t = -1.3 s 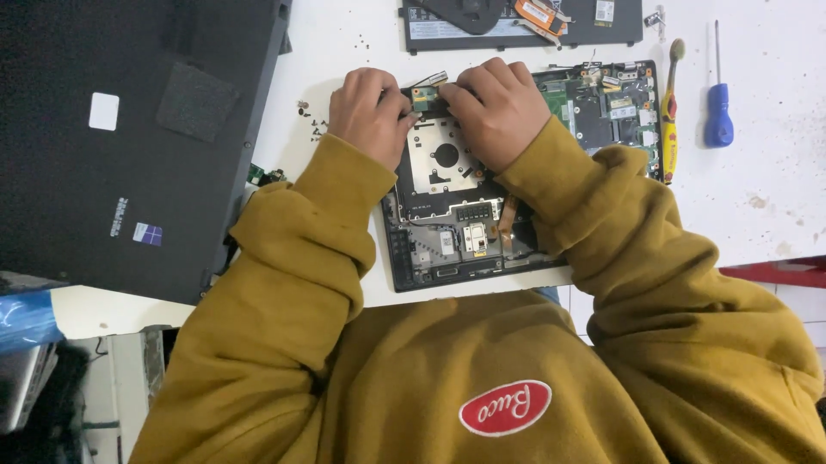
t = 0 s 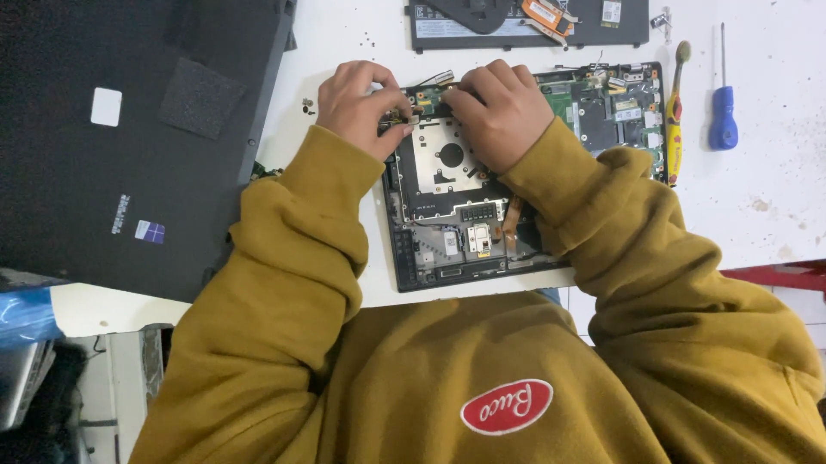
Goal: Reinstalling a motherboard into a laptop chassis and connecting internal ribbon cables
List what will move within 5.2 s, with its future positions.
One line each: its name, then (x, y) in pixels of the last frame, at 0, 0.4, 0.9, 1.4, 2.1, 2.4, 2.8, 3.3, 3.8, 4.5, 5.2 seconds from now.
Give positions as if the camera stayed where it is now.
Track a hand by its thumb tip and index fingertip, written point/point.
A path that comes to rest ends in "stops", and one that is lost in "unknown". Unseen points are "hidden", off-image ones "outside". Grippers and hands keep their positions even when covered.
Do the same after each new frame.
left hand: (411, 126)/(404, 120) (414, 123)/(421, 102) (412, 119)/(419, 103) (411, 112)/(419, 102) (410, 112)/(418, 102) (415, 115)/(418, 102) (419, 123)/(427, 104) (416, 116)/(434, 106) (422, 111)/(427, 92) (419, 107)/(430, 98) (425, 102)/(427, 107)
right hand: (474, 98)/(451, 98) (459, 101)/(453, 105) (462, 101)/(452, 103) (479, 94)/(441, 91) (484, 77)/(495, 86) (492, 76)/(496, 93) (517, 52)/(513, 59) (477, 81)/(486, 82) (475, 110)/(486, 90) (466, 114)/(487, 92) (476, 79)/(480, 89)

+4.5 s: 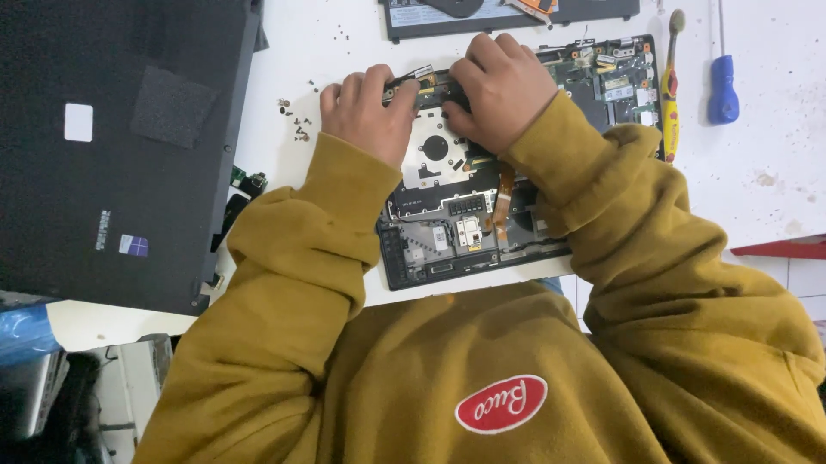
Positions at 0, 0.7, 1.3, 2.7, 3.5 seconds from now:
left hand: (400, 101)/(410, 91) (405, 96)/(407, 101) (389, 100)/(411, 99) (380, 117)/(407, 116) (396, 127)/(420, 101)
right hand: (449, 105)/(469, 80) (457, 68)/(463, 77) (472, 68)/(477, 82) (512, 88)/(497, 85) (496, 122)/(492, 85)

